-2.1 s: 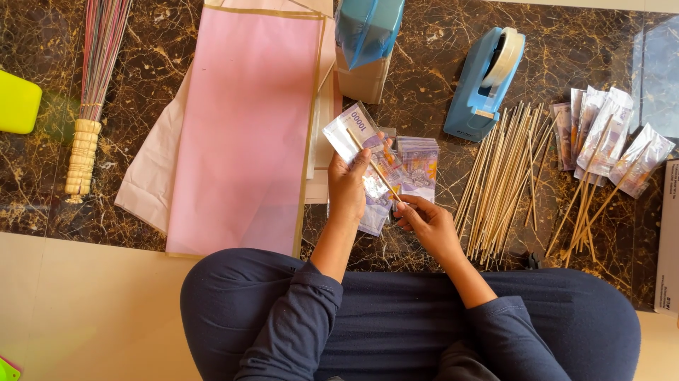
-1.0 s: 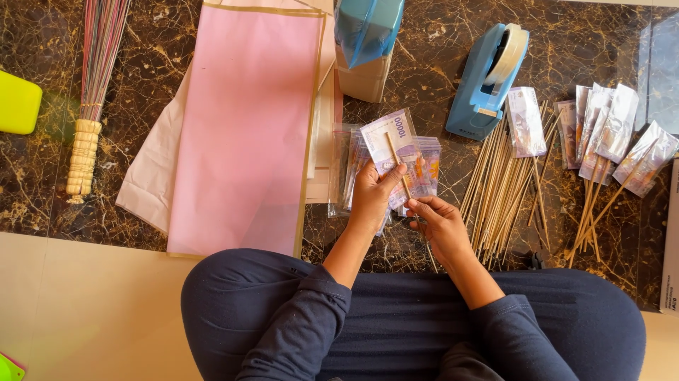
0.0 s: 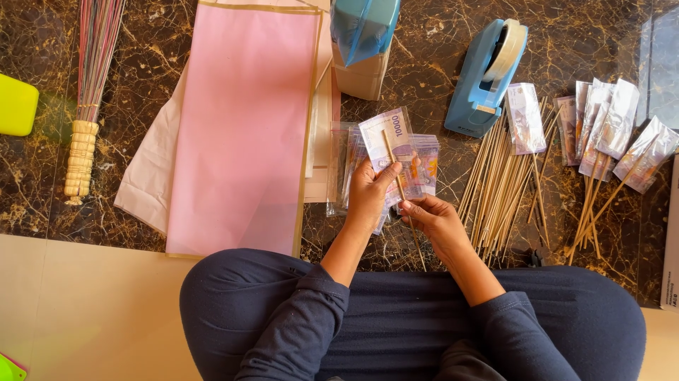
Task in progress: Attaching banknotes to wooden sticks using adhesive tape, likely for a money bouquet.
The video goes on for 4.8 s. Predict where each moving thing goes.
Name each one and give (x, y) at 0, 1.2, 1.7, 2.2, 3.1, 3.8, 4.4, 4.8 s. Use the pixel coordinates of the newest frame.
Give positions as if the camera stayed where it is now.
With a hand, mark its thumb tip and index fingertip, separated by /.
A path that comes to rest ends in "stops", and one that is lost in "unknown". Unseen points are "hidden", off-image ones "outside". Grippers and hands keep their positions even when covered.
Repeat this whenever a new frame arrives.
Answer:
purple banknote in clear sleeve: (393, 155) (377, 151) (377, 154) (379, 154) (381, 160) (399, 168) (401, 169) (421, 183)
thin wooden stick: (404, 200) (395, 202) (396, 202) (397, 202) (396, 205) (399, 209) (399, 209) (413, 217)
sleeved banknote taped to a stick: (532, 146) (588, 136) (622, 154) (637, 174) stops
left hand: (406, 160)/(401, 159) (385, 161)/(381, 151) (386, 164)/(382, 153) (387, 164)/(384, 152) (389, 163)/(383, 160) (403, 171)/(397, 170) (407, 175)/(404, 172) (424, 192)/(426, 179)
right hand: (404, 205)/(403, 203) (558, 197)/(564, 199) (580, 208)/(581, 210) (610, 204)/(625, 208) (513, 195)/(517, 199) (492, 94)/(497, 102) (478, 123)/(484, 127) (484, 152)/(483, 148)

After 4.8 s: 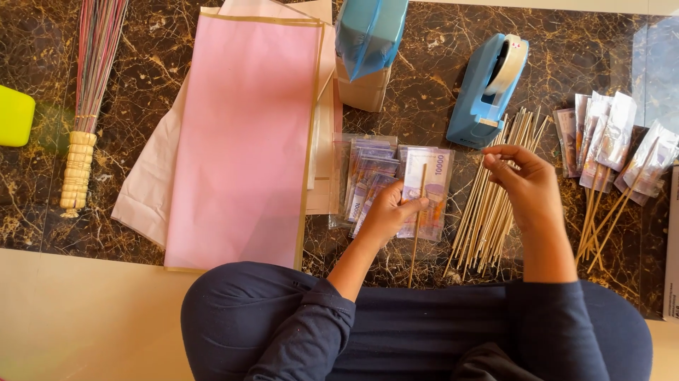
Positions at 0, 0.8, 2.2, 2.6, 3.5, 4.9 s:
purple banknote in clear sleeve: (424, 193) (451, 211) (449, 210) (453, 210) (466, 191) (434, 173)
thin wooden stick: (417, 226) (439, 237) (437, 236) (439, 236) (443, 222) (420, 215)
left hand: (427, 201)/(429, 188) (451, 221)/(456, 205) (447, 222)/(453, 206) (448, 226)/(452, 210) (448, 228)/(451, 214) (428, 209)/(425, 201)
right hand: (487, 162)/(485, 158) (468, 191)/(492, 132) (452, 187)/(481, 152) (453, 185)/(482, 152) (472, 172)/(507, 141) (502, 113)/(503, 121)

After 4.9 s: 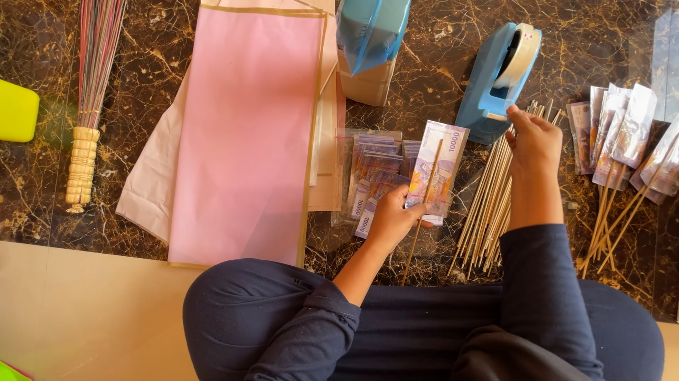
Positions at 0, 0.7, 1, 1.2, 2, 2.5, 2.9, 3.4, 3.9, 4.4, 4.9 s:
purple banknote in clear sleeve: (437, 168) (435, 167) (433, 168) (435, 167) (453, 174) (451, 171) (452, 170) (453, 170) (452, 166) (443, 159) (448, 162)
left hand: (431, 206)/(428, 197) (431, 203)/(424, 194) (430, 200)/(424, 191) (431, 200)/(427, 192) (444, 209)/(444, 204) (441, 208)/(441, 200) (444, 209)/(444, 199) (442, 208)/(443, 200) (441, 204)/(442, 196) (440, 195)/(434, 183) (440, 199)/(433, 189)
right hand: (510, 106)/(511, 114) (493, 125)/(493, 132) (498, 128)/(501, 131) (489, 157)/(491, 156) (449, 198)/(452, 196) (445, 197)/(449, 195) (449, 197)/(451, 194) (445, 196)/(451, 195) (442, 192)/(459, 187) (435, 192)/(463, 157) (443, 192)/(477, 149)

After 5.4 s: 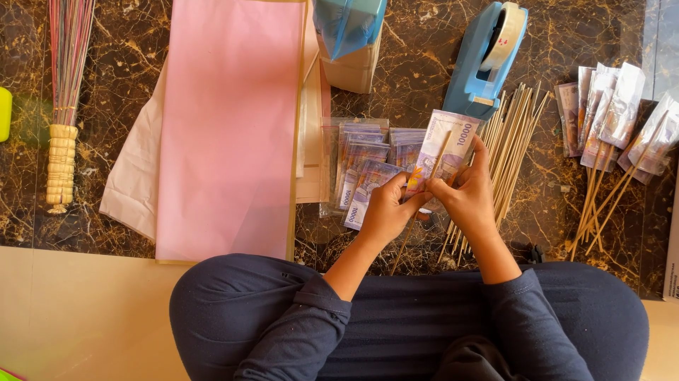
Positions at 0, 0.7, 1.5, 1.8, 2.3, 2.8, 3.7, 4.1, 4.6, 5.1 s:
purple banknote in clear sleeve: (441, 157) (459, 156) (387, 116) (419, 86) (671, 132) (648, 147) stops
thin wooden stick: (421, 201) (431, 199) (390, 179) (422, 191) (618, 196) (601, 191) stops
purple banknote in clear sleeve: (370, 194) (370, 194) hidden hidden (381, 171) (382, 178) (392, 188) (393, 187) (404, 201) (438, 180)
left hand: (432, 194)/(427, 184) (441, 197)/(436, 187) (386, 163)/(387, 159) (381, 158)/(382, 131) (380, 189)/(364, 153) (364, 184)/(366, 158) (373, 153)/(375, 152) (380, 155)/(378, 158) (403, 168)/(399, 172) (418, 193)/(412, 175)
right hand: (435, 183)/(470, 134) (435, 171)/(458, 141) (393, 229)/(394, 206) (410, 215)/(411, 213) (589, 212)/(625, 215) (465, 193)/(471, 186) (482, 185)/(481, 180) (474, 186)/(486, 175) (475, 162)/(475, 163) (473, 168)/(480, 161)

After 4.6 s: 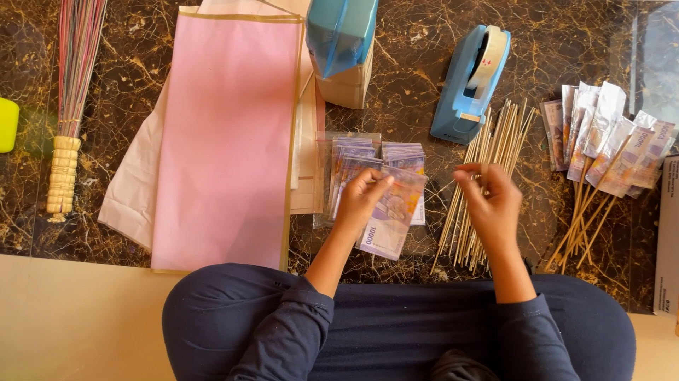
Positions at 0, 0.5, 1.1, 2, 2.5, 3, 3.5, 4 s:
purple banknote in clear sleeve: (393, 212) (426, 192) (431, 160) (371, 178) (367, 178) (364, 175) (365, 173) (370, 170)
purple banknote in clear sleeve: hidden (411, 210) (366, 197) stops
thin wooden stick: (488, 180) (494, 171) (504, 164) (432, 189) (433, 189) (394, 215) (396, 211) (398, 209)
left hand: (392, 180)/(388, 184) (406, 204)/(401, 187) (376, 163)/(363, 155) (344, 157)/(364, 150) (356, 161)/(376, 150) (348, 159)/(371, 147) (364, 160)/(376, 148) (378, 161)/(379, 151)
right hand: (461, 174)/(462, 175) (459, 180)/(467, 174) (464, 174)/(472, 170) (409, 195)/(409, 200) (400, 200)/(406, 183) (391, 204)/(392, 184) (391, 207)/(390, 208) (394, 205)/(393, 207)

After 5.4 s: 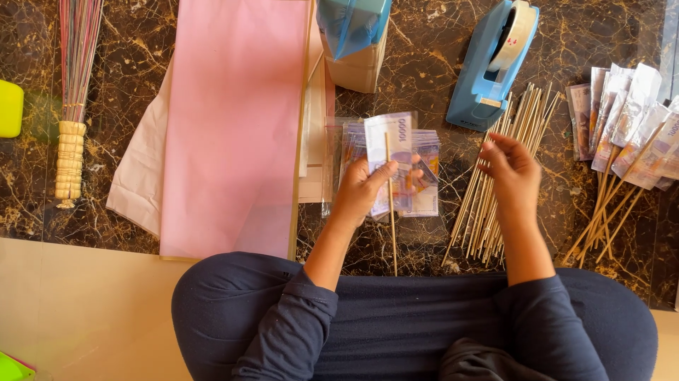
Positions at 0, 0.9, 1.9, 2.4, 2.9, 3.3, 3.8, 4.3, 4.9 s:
purple banknote in clear sleeve: (393, 162) (410, 176) (410, 179) (426, 193) (438, 200) (402, 164) (287, 141) (318, 150) (343, 151)
thin wooden stick: (392, 204) (403, 208) (404, 212) (417, 219) (427, 222) (402, 206) (359, 170) (398, 184) (422, 196)
left hand: (403, 158)/(410, 161) (414, 175)/(428, 164) (410, 180)/(415, 163) (430, 190)/(435, 173) (435, 201)/(444, 176) (407, 166)/(415, 149) (290, 134)/(270, 122) (316, 138)/(306, 124) (338, 142)/(334, 126)
right hand: (487, 148)/(487, 141) (501, 92)/(505, 98) (490, 124)/(494, 124) (452, 177)/(449, 168) (450, 170)/(449, 168) (479, 147)/(481, 145) (462, 178)/(470, 178) (409, 202)/(406, 164) (410, 190)/(406, 184)

